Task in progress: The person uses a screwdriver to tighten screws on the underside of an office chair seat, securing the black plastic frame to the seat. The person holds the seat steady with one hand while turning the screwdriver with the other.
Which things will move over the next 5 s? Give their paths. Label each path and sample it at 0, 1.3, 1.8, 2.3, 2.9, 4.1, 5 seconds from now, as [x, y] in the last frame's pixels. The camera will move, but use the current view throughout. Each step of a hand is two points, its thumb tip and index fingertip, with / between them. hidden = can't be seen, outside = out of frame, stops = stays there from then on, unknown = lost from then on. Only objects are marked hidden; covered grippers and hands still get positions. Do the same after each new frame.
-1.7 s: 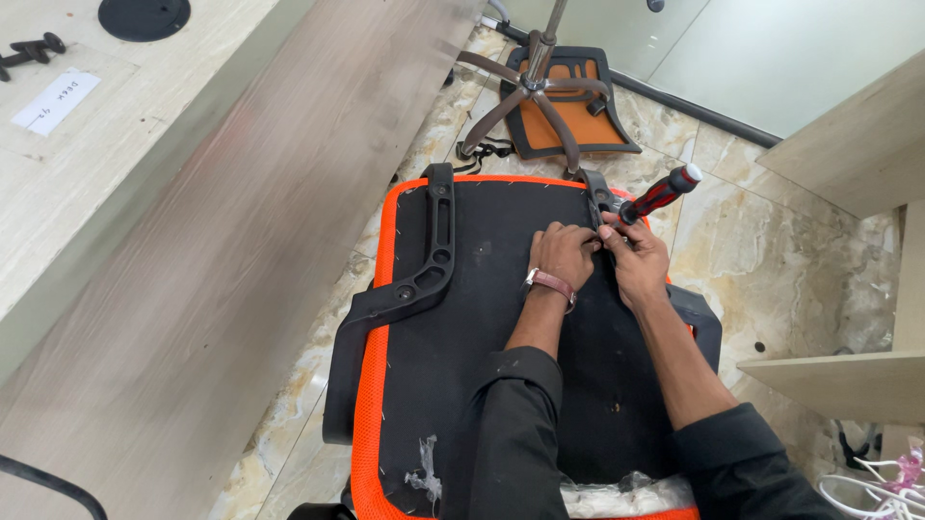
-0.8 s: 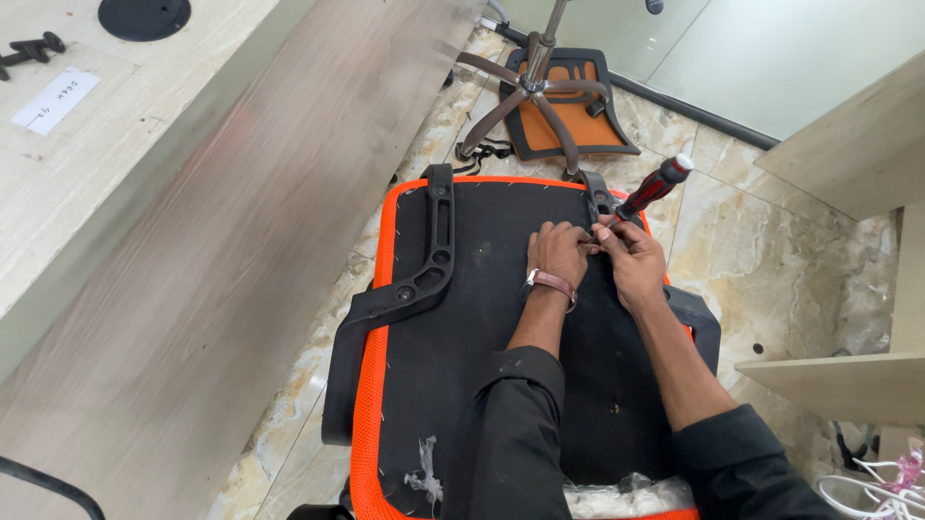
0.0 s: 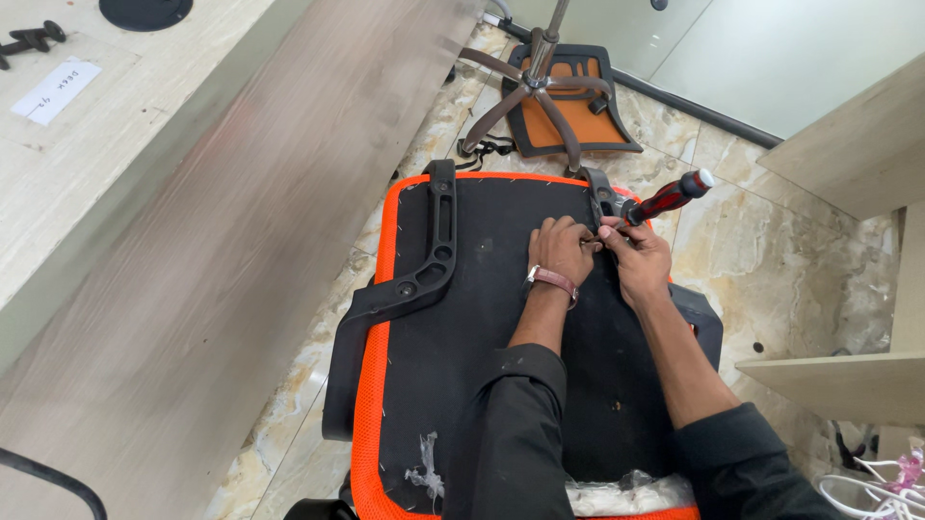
right hand: [604, 233]/[606, 221] [600, 233]/[602, 224] [615, 223]/[625, 206] [617, 223]/[623, 207] [626, 216]/[634, 190] [629, 208]/[646, 184] [636, 212]/[645, 184]

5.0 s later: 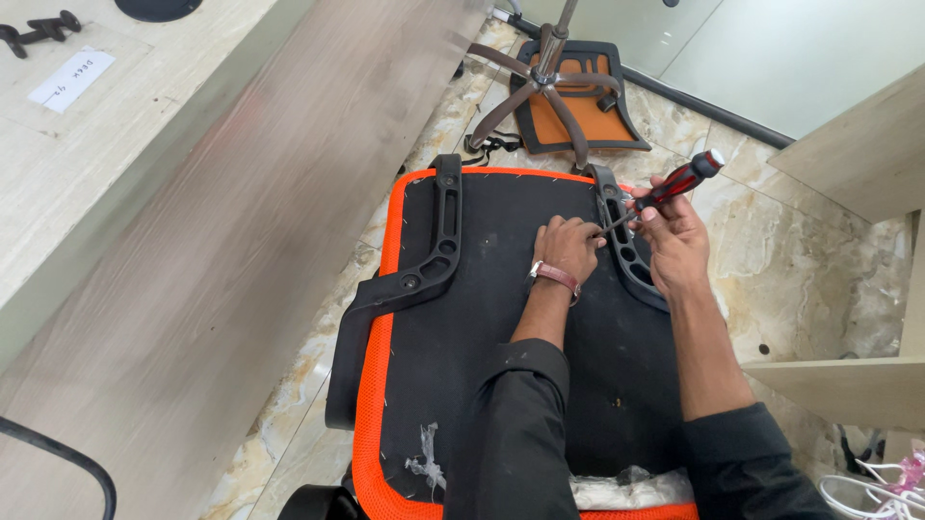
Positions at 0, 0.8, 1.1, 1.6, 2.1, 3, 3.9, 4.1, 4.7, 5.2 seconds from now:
red and black screwdriver: [663, 192] [663, 197] [663, 191] [659, 191] [668, 203] [667, 200] [676, 207] [674, 208] [661, 213] [668, 207]
right hand: [644, 211]/[653, 183] [634, 210]/[647, 191] [642, 208]/[656, 183] [643, 211]/[653, 185] [634, 214]/[654, 188] [638, 214]/[657, 187] [646, 212]/[663, 196] [637, 217]/[661, 195] [625, 224]/[639, 202] [640, 218]/[654, 197]

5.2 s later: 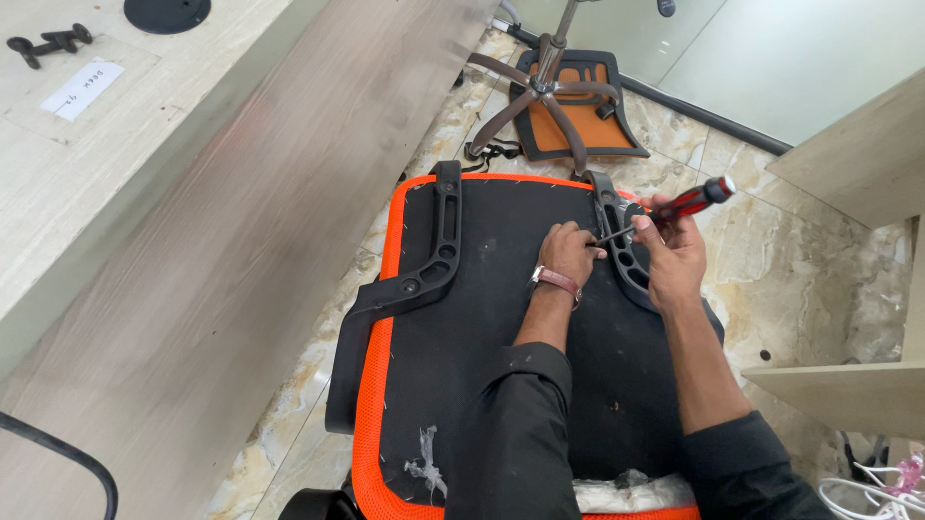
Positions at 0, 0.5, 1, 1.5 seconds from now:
red and black screwdriver: [669, 211] [658, 219] [697, 218] [690, 219]
right hand: [641, 222]/[656, 201] [632, 232]/[653, 200] [681, 222]/[707, 200] [675, 223]/[696, 204]

